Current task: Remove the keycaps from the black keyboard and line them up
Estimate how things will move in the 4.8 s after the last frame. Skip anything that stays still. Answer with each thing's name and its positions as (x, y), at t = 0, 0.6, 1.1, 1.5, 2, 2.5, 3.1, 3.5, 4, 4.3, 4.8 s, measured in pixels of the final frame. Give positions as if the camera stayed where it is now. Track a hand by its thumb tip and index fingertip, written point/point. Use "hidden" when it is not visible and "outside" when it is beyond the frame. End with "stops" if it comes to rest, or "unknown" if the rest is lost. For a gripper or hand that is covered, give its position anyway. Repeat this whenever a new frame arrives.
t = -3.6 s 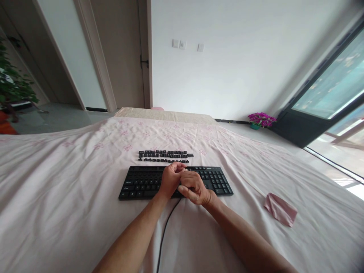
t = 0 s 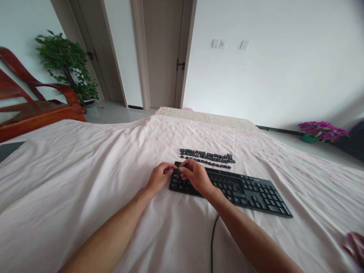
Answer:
wide black keycap: hidden hidden hidden hidden (174, 169) (179, 157) (183, 147) stops
thin metal keycap puller: hidden hidden (190, 167) hidden hidden hidden hidden hidden hidden (197, 147) (194, 152)
left hand: (172, 170)/(176, 168) (176, 178)/(178, 174) (178, 175)/(177, 176) (179, 175)/(179, 175) (176, 173)/(174, 167) (176, 171)/(172, 163) (175, 165)/(175, 159) (174, 166)/(176, 162) (174, 166)/(176, 164) (174, 168)/(177, 166) (176, 172)/(181, 171)
right hand: (181, 168)/(182, 167) (174, 169)/(176, 169) (178, 175)/(177, 173) (180, 171)/(180, 170) (178, 173)/(173, 170) (185, 162)/(178, 158) (188, 147)/(187, 147) (186, 146)/(185, 146) (187, 139)/(186, 144) (189, 151)/(185, 156) (183, 167)/(182, 170)

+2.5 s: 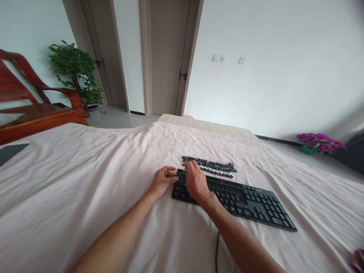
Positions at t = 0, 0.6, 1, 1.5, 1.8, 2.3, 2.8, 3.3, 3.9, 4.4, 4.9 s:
wide black keycap: (182, 165) (186, 155) stops
thin metal keycap puller: hidden hidden hidden hidden (200, 155) (197, 160) (195, 165) (192, 170) hidden hidden hidden
left hand: (178, 178)/(175, 170) (178, 173)/(177, 166) (177, 173)/(179, 170) (177, 174)/(179, 171) (177, 176)/(180, 173) (179, 179)/(183, 179) (180, 179)/(183, 179) (180, 181)/(183, 181) (186, 187)/(186, 186) stops
right hand: (188, 170)/(181, 166) (191, 155)/(189, 154) (188, 154)/(187, 153) (189, 147)/(188, 151) (193, 159)/(188, 164) (187, 175)/(185, 178) (186, 177)/(184, 179) (184, 178)/(183, 181) (186, 178)/(185, 184) (191, 179)/(187, 184) (195, 178)/(193, 186)

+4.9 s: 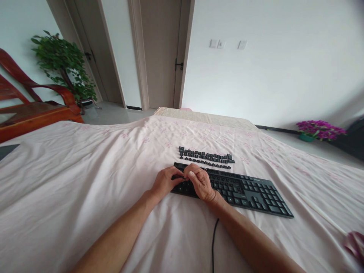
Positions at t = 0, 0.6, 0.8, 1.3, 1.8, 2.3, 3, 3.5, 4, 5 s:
small black keycap: hidden (183, 172) (181, 171) (179, 169) (188, 150) (186, 148) stops
left hand: (183, 180)/(184, 178) (181, 174)/(181, 170) (179, 171)/(179, 170) (179, 172)/(176, 164) (175, 168)/(173, 159) (175, 168)/(174, 159) (174, 169)/(176, 163) (174, 170)/(177, 165) (180, 175)/(185, 172) (186, 181)/(190, 174)
right hand: (190, 171)/(189, 179) (195, 168)/(189, 175) (198, 166)/(192, 174) (182, 169)/(180, 170) (191, 149)/(191, 149) (188, 146)/(189, 147) (191, 144)/(187, 152) (186, 170)/(186, 173) (184, 171)/(184, 175) (195, 171)/(192, 177)

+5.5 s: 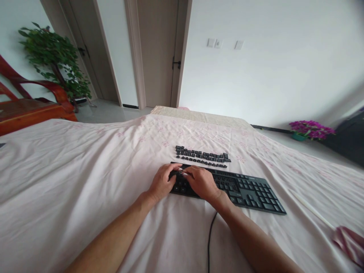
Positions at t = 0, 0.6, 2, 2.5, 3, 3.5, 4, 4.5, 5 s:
small black keycap: hidden (180, 171) (181, 170) (179, 169) (181, 168) (182, 168) (186, 163) (183, 176) (178, 193)
thin metal keycap puller: (183, 171) (187, 165) (188, 160) (186, 159) (187, 157) (189, 154) (190, 152) (186, 168) (181, 190)
left hand: (174, 176)/(181, 165) (180, 174)/(180, 168) (180, 173)/(180, 167) (177, 169)/(177, 167) (176, 167)/(178, 167) (177, 167)/(179, 167) (176, 168)/(178, 166) (174, 171)/(175, 162) (170, 176)/(175, 177)
right hand: (184, 173)/(183, 174) (184, 171)/(184, 171) (182, 168)/(182, 170) (179, 167)/(183, 173) (180, 168)/(182, 172) (182, 166)/(184, 170) (185, 157)/(188, 162) (184, 169)/(188, 176) (183, 189)/(184, 190)

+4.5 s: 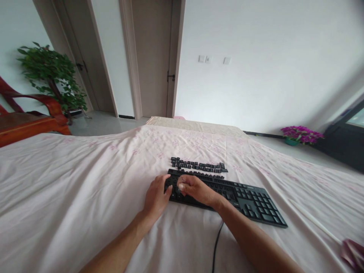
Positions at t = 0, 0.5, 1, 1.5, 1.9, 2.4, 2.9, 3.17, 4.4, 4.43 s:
black keyboard: (222, 197) (222, 197) (222, 197) (220, 198) (218, 198) (220, 206) (212, 205) stops
small black keycap: (178, 192) (173, 212) (239, 166) (260, 182) (262, 187) (260, 183) (191, 158) (186, 159) hidden hidden
thin metal keycap puller: (181, 183) (176, 208) hidden hidden hidden hidden hidden hidden hidden hidden
left hand: (169, 186)/(170, 175) (165, 192)/(170, 192) (164, 190)/(169, 174) (181, 181)/(186, 178) (185, 179)/(188, 172) (179, 184)/(182, 182) (166, 169)/(170, 172) (162, 166)/(165, 169) stops
right hand: (178, 184)/(183, 192) (178, 207)/(179, 207) (241, 165)/(238, 170) (261, 180)/(263, 184) (262, 184)/(263, 188) (260, 182)/(263, 186) (192, 156)/(194, 158) (187, 155)/(188, 157) (179, 170)/(178, 170) (179, 170)/(178, 169)

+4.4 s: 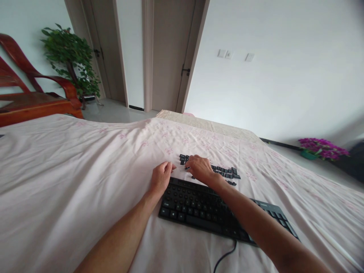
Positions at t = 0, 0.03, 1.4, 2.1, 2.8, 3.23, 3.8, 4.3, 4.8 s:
small black keycap: hidden hidden (188, 166) (186, 170) (187, 170) (186, 169) (186, 170) (177, 164) (177, 167)
left hand: (171, 163)/(176, 169) (171, 163)/(176, 168) (177, 169)/(179, 167) (176, 169)/(178, 168) (175, 169)/(178, 168) (176, 169)/(178, 168) (176, 169)/(178, 168) (171, 166)/(174, 164) (172, 167)/(174, 164)
right hand: (189, 169)/(187, 169) (188, 169)/(187, 169) (190, 165)/(189, 165) (189, 165)/(189, 166) (190, 169)/(189, 169) (187, 165)/(185, 165) (187, 168)/(186, 168) (179, 163)/(178, 163) (193, 160)/(191, 160)

